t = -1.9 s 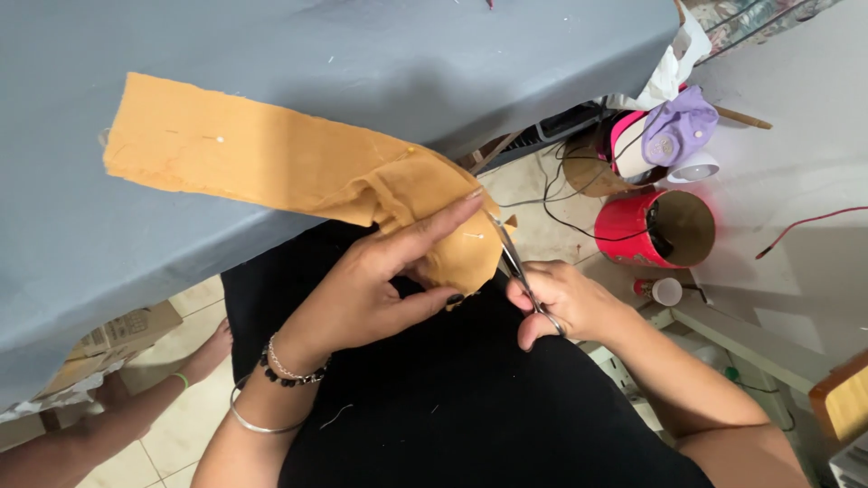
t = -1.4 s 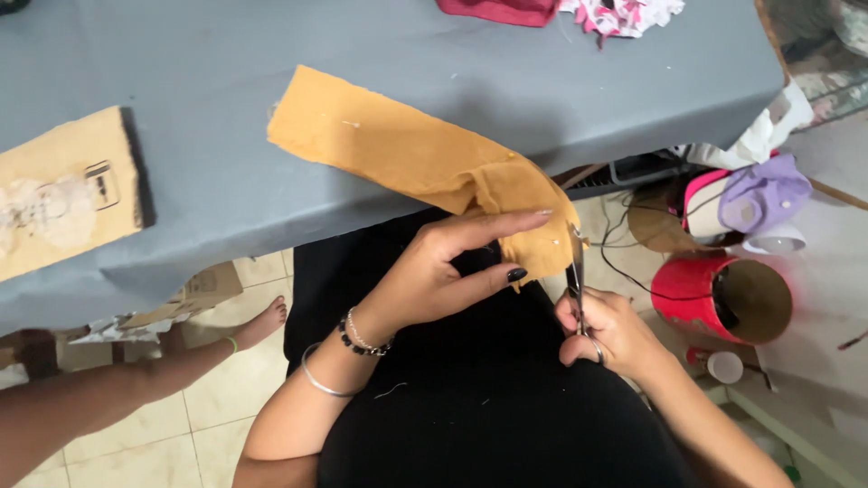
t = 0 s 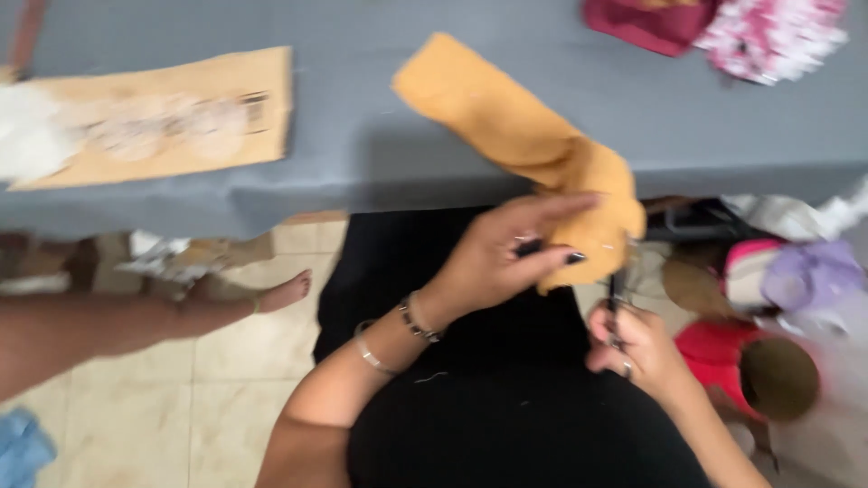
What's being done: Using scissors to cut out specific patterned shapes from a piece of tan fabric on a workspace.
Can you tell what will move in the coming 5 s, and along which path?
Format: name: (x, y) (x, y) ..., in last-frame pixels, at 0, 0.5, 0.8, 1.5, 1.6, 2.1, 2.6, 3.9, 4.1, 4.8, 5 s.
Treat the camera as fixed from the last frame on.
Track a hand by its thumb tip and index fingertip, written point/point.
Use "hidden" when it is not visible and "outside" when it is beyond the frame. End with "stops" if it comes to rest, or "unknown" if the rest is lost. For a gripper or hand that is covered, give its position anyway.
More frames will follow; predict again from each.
tan fabric strip: (529, 142) (515, 133) (517, 135) (513, 136) (515, 136) (519, 136) (516, 138) (512, 161) (515, 165) (522, 178) (527, 182)
metal scissors: (616, 296) (609, 294) (607, 299) (602, 299) (602, 299) (607, 301) (610, 302) (682, 256) (688, 258) (672, 263) (679, 267)
white-headed sewing pin: (608, 248) (600, 238) (601, 250) (593, 250) (591, 248) (600, 254) (595, 261) hidden hidden hidden (571, 297)
left hand: (572, 252)/(590, 201) (578, 252)/(595, 204) (579, 253)/(603, 206) (529, 232)/(542, 199) (533, 228)/(551, 207) (548, 233)/(545, 215) (543, 238)/(537, 230) (547, 268)/(528, 242) (531, 255)/(520, 247) (528, 278)/(530, 253) (521, 280)/(543, 273)
right hand: (589, 344)/(604, 343) (586, 357)/(596, 336) (604, 363)/(591, 331) (597, 361)/(588, 330) (589, 374)/(582, 330) (594, 378)/(587, 332) (591, 379)/(585, 333) (560, 262)/(598, 259) (568, 257)/(600, 261) (569, 257)/(607, 264) (575, 260)/(611, 267)

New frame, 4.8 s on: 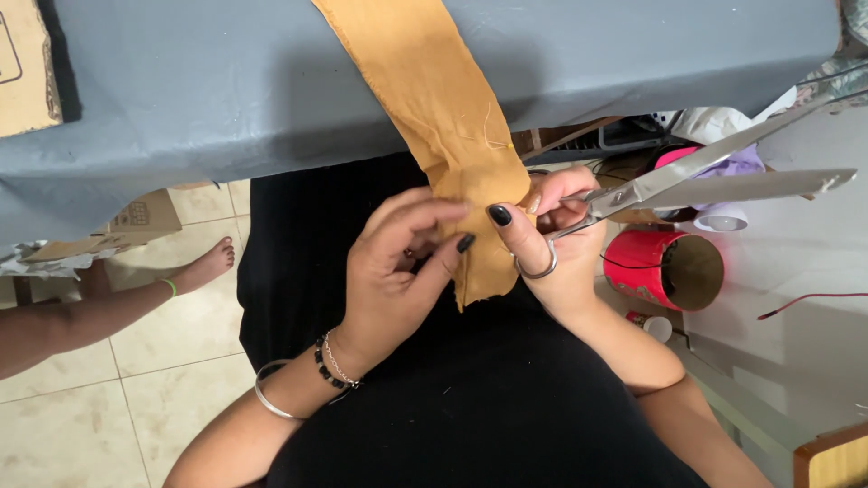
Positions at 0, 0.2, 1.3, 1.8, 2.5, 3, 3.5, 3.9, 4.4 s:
tan fabric strip: (441, 115) (447, 119) (471, 110) (474, 104) (453, 105) (467, 102) (468, 101) (468, 96) (460, 92)
metal scissors: (617, 201) (624, 204) (585, 275) (614, 174) (642, 218) (579, 216) (605, 205) (614, 199) (637, 201)
white-headed sewing pin: hidden (511, 254) (512, 218) (521, 219) (510, 232) (502, 241) (512, 244) (510, 246) (477, 253)
left hand: (461, 239)/(459, 211) (453, 244)/(476, 234) (471, 225)/(482, 157) (477, 234)/(493, 166) (471, 221)/(469, 207) (484, 238)/(506, 184) (475, 236)/(484, 169) (464, 240)/(486, 169) (462, 237)/(474, 174)
right hand: (506, 206)/(547, 209) (512, 208)/(552, 211) (652, 363)/(605, 332) (522, 239)/(531, 209) (551, 261)/(557, 257) (511, 249)/(530, 262) (521, 248)/(525, 249) (519, 248)/(524, 228) (541, 244)/(557, 222)

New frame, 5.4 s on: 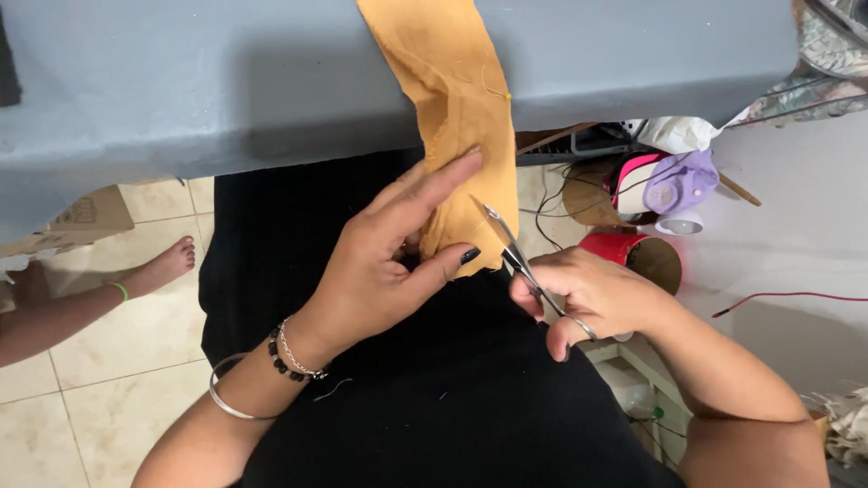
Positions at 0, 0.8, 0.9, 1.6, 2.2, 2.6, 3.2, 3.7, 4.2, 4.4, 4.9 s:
tan fabric strip: (458, 108) (456, 128) (456, 129) (458, 132) (464, 129) (467, 127) (473, 129) (474, 127) (480, 109) (492, 95) (475, 52)
metal scissors: (522, 264) (526, 266) (526, 261) (541, 266) (536, 267) (526, 267) (527, 271) (526, 269) (522, 276) (528, 269) (533, 262)
left hand: (467, 251)/(473, 164) (456, 251)/(469, 167) (454, 252)/(468, 166) (446, 257)/(463, 170) (442, 266)/(475, 181) (441, 272)/(471, 187) (445, 281)/(488, 199) (448, 282)/(482, 193) (467, 224)/(498, 182) (471, 223)/(511, 169) (493, 204)/(493, 134)
right hand: (544, 358)/(536, 310) (552, 344)/(537, 301) (554, 342)/(545, 302) (570, 340)/(575, 302) (585, 349)/(577, 300) (564, 340)/(561, 294) (559, 349)/(562, 289) (558, 344)/(569, 285) (548, 336)/(576, 282) (553, 333)/(585, 280) (541, 344)/(557, 307)

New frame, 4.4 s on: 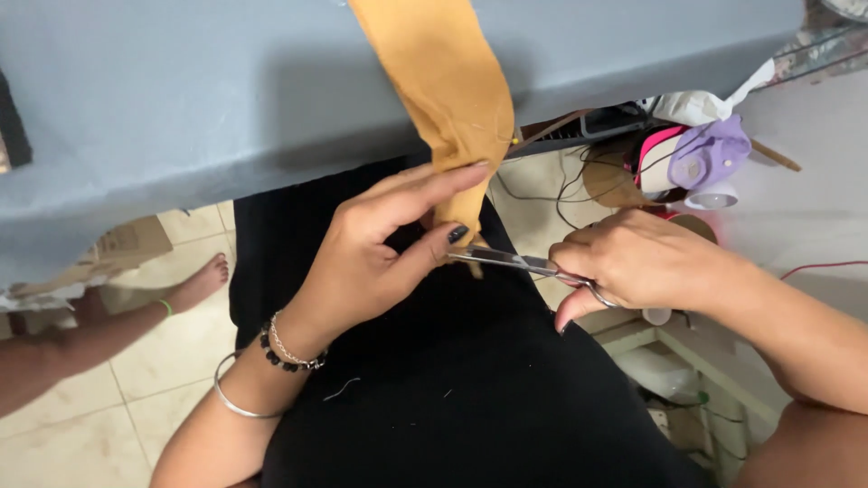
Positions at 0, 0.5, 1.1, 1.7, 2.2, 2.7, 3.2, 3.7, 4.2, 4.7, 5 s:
tan fabric strip: (454, 102) (436, 60) (479, 24) (484, 43) (507, 48) (492, 49) (494, 41) (492, 51) (478, 73) (469, 70) (463, 66)
metal scissors: (529, 264) (534, 257) (561, 235) (586, 207) (569, 233) (572, 213) (571, 207) (577, 210) (568, 211) (565, 202) (549, 204)
white-headed sewing pin: hidden hidden (603, 221) (600, 235) (629, 229) (609, 223) (615, 221) (614, 230) (619, 223) (612, 214) (602, 218)
left hand: (449, 228)/(480, 173) (473, 207)/(464, 138) (549, 192)/(525, 109) (548, 192)/(528, 122) (578, 179)/(563, 117) (561, 183)/(544, 129) (562, 178)/(547, 122) (567, 180)/(555, 107) (562, 181)/(550, 123) (556, 182)/(524, 110) (547, 185)/(515, 105)
right hand: (559, 327)/(588, 271) (546, 339)/(562, 301) (585, 309)/(544, 281) (586, 306)/(535, 276) (574, 310)/(526, 276) (569, 305)/(519, 273) (557, 298)/(527, 271) (561, 308)/(535, 278) (564, 304)/(528, 276) (554, 298)/(532, 279) (536, 310)/(528, 288)

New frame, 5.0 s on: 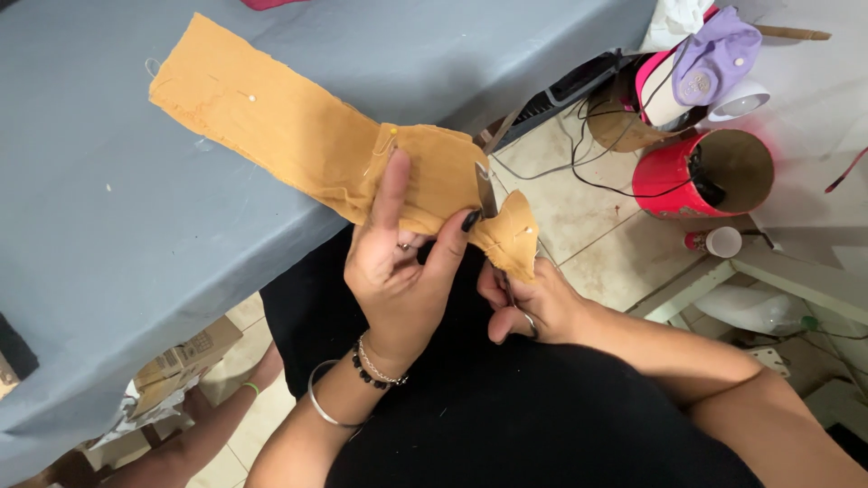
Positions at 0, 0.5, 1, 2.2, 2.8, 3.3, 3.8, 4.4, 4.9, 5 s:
tan fabric strip: (332, 149) (329, 161) (321, 167) (321, 178) (328, 187) (322, 195) (331, 192) (331, 200) (323, 198) (321, 198)
metal scissors: (491, 220) (489, 236) (482, 242) (484, 267) (501, 256) (490, 261) (500, 261) (488, 270) (483, 263) (482, 263)
white-headed sewing pin: (525, 230) (509, 261) (490, 283) hidden hidden hidden hidden hidden hidden hidden
left hand: (462, 216)/(396, 160) (457, 245)/(412, 188) (437, 257)/(375, 191) (414, 296)/(386, 219) (396, 308)/(381, 217) (389, 324)/(377, 233) (381, 331)/(386, 250) (389, 319)/(370, 234) (358, 305)/(329, 286) (334, 294)/(334, 279)
right hand: (503, 333)/(506, 304) (504, 342)/(495, 306) (496, 342)/(476, 297) (504, 345)/(501, 307) (532, 336)/(538, 297) (525, 344)/(525, 297) (544, 336)/(552, 292) (531, 348)/(525, 299) (525, 340)/(525, 295) (523, 341)/(525, 294)

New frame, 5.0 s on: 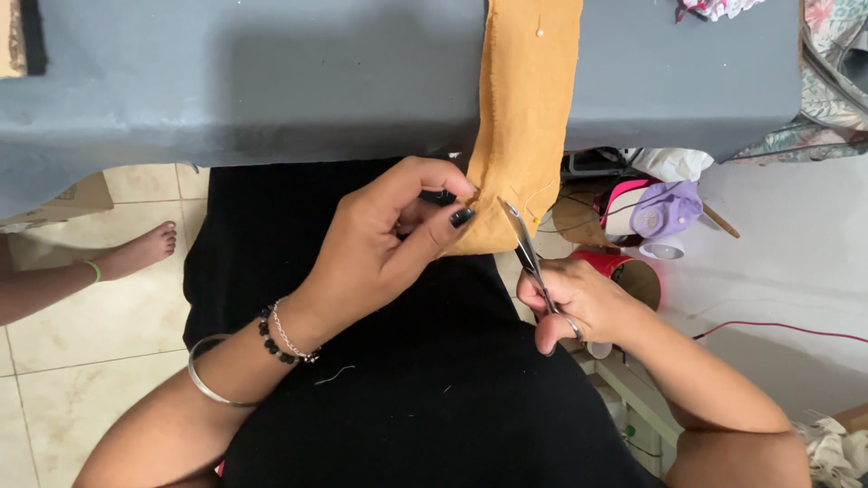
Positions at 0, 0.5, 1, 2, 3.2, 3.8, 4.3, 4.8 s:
tan fabric strip: (525, 115) (522, 116) (518, 119) (509, 122) (516, 132) (516, 137) (526, 136) (529, 133)
metal scissors: (530, 260) (532, 260) (529, 260) (526, 260) (518, 273) (521, 280) stops
left hand: (461, 211)/(469, 196) (467, 208)/(455, 208) (455, 210)/(481, 223) (432, 230)/(473, 213) (448, 243)/(484, 201) (436, 247)/(479, 208) (442, 259)/(495, 221) (441, 259)/(492, 219)
right hand: (547, 343)/(545, 306) (549, 342)/(544, 305) (547, 345)/(543, 307) (547, 344)/(541, 309) (544, 353)/(546, 309) (548, 359)/(564, 313) stops

